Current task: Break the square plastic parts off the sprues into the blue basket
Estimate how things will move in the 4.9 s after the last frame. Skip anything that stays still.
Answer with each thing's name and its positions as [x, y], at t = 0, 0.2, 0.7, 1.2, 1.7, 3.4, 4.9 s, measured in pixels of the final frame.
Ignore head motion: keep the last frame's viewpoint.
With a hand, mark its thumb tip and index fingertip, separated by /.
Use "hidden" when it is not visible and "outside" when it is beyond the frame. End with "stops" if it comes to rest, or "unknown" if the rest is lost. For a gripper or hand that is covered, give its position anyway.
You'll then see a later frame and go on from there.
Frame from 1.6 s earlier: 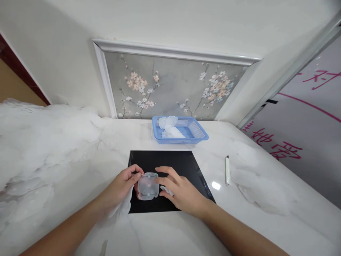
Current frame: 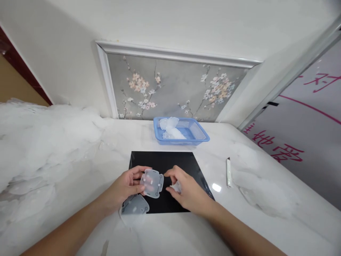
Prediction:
translucent square plastic part: [152, 183] [150, 182] [164, 187] [165, 187] [163, 183] hidden hidden
translucent square plastic part: [134, 210] [134, 210] [135, 211] [136, 181] [139, 177] [143, 181] [143, 181]
stack of translucent plastic parts: [175, 187] [169, 191] [186, 196] [188, 194] [185, 197] [177, 124] [172, 126]
left hand: [150, 185]/[153, 170] [147, 189]/[153, 168] [132, 209]/[134, 203] [137, 170]/[139, 171] [157, 189]/[152, 167] unknown
right hand: [169, 188]/[165, 180] [165, 190]/[155, 179] [168, 182]/[164, 178] [170, 182]/[165, 174] [168, 175]/[166, 176] [181, 112]/[181, 117] [80, 148]/[73, 148]

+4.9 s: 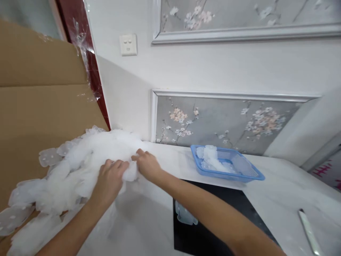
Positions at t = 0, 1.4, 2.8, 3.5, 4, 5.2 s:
clump of translucent plastic parts: [129, 171] [193, 174] stops
translucent square plastic part: hidden hidden [235, 232] [233, 234] [232, 236] [243, 237]
translucent square plastic part: hidden hidden [218, 221] [220, 223] [226, 231] [226, 231]
left hand: [117, 173]/[128, 168] [198, 212]/[209, 215] [197, 207]/[200, 201] [199, 217]/[206, 205] [228, 246]/[225, 242] outside
right hand: [139, 162]/[133, 162] [231, 205]/[226, 206] [244, 229]/[229, 210] [243, 230]/[239, 234] [240, 228]/[242, 233] [249, 228]/[244, 230]

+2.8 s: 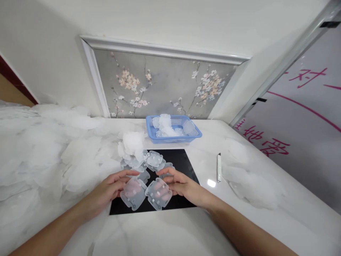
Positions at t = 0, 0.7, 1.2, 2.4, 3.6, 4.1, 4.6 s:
translucent square plastic part: [159, 193] [159, 195] [154, 198] [161, 197] [165, 195] [186, 189] [163, 203]
translucent square plastic part: [134, 193] [132, 196] [133, 203] [133, 203] [140, 195] [145, 193] [144, 192]
left hand: [129, 182]/[138, 174] [129, 191]/[141, 177] [150, 207]/[150, 203] outside [139, 195]/[145, 181] [135, 198]/[145, 180] [131, 200]/[143, 177]
right hand: [165, 188]/[158, 176] [167, 189]/[163, 193] [158, 191]/[162, 193] [164, 188]/[166, 189] [167, 182]/[168, 185] [176, 171]/[178, 181] [150, 213]/[143, 185]

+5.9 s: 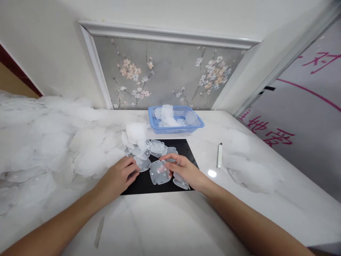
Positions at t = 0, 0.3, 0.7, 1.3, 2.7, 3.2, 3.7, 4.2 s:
translucent square plastic part: [142, 164] [139, 163] [138, 164] [147, 176] [164, 176] [175, 175] hidden hidden
translucent square plastic part: hidden hidden hidden hidden [134, 169] [143, 175] [146, 176] [163, 174]
stack of translucent plastic parts: hidden hidden hidden [174, 172] [183, 181] [184, 181] [168, 181] [188, 183]
left hand: [137, 171]/[140, 174] [134, 166]/[136, 169] [134, 164]/[136, 160] [144, 175]/[146, 156] [137, 176]/[140, 170] [137, 162]/[137, 172] [134, 158]/[142, 164] [130, 169]/[130, 174]
right hand: [163, 163]/[160, 161] [162, 165]/[162, 163] [164, 164]/[164, 167] [168, 173]/[164, 168] [165, 164]/[164, 164] [164, 163]/[174, 168] [157, 183]/[150, 174] [165, 167]/[162, 163]

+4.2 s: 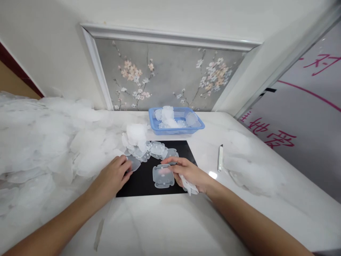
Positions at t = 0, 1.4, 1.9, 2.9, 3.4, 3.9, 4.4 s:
translucent square plastic part: [132, 164] [146, 179] [161, 178] hidden hidden hidden hidden
translucent square plastic part: hidden hidden [122, 161] [143, 174] [146, 180] [147, 181] [162, 175]
stack of translucent plastic parts: [189, 185] hidden [189, 186] [183, 180] [169, 183] [169, 185] [190, 187]
left hand: [130, 171]/[130, 175] [139, 165]/[136, 171] [124, 167]/[121, 171] [137, 164]/[138, 166] [135, 161]/[145, 167] [137, 164]/[146, 170] [120, 167]/[119, 172]
right hand: [165, 168]/[163, 165] [157, 183]/[151, 182] [167, 171]/[160, 168] [172, 161]/[168, 166] [158, 186]/[151, 172] [160, 182]/[159, 183] [167, 171]/[162, 167]

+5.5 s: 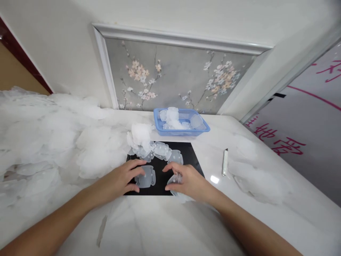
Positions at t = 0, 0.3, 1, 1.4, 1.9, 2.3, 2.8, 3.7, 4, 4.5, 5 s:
translucent square plastic part: [145, 176] [147, 175] [152, 172] hidden hidden hidden hidden hidden hidden hidden hidden
stack of translucent plastic parts: [177, 187] [173, 189] [173, 182] [171, 117] stops
translucent square plastic part: [175, 157] [175, 157] [175, 157] [175, 157] [168, 169] [173, 170] [167, 170] [149, 176] [146, 175] [144, 171] [148, 172]
translucent square plastic part: hidden hidden hidden [160, 152] [160, 152] [160, 152] [160, 152] [165, 156] [166, 169] [166, 171] [168, 163]
left hand: [141, 188]/[146, 179] [142, 163]/[140, 169] [142, 162]/[146, 164] [120, 162]/[123, 157] [141, 171]/[147, 163] [145, 221]/[160, 186] [145, 239]/[141, 249] [145, 168]/[146, 168] [142, 166]/[145, 166] [139, 168]/[143, 160] [140, 174]/[146, 174]
right hand: [165, 188]/[164, 173] [163, 188]/[158, 164] [166, 170]/[162, 171] [173, 108]/[174, 109] [167, 165]/[174, 165] [171, 162]/[172, 158] [174, 165]/[175, 162] [171, 163]/[166, 162] [175, 168]/[173, 174] [177, 169]/[165, 153] [170, 161]/[173, 163]

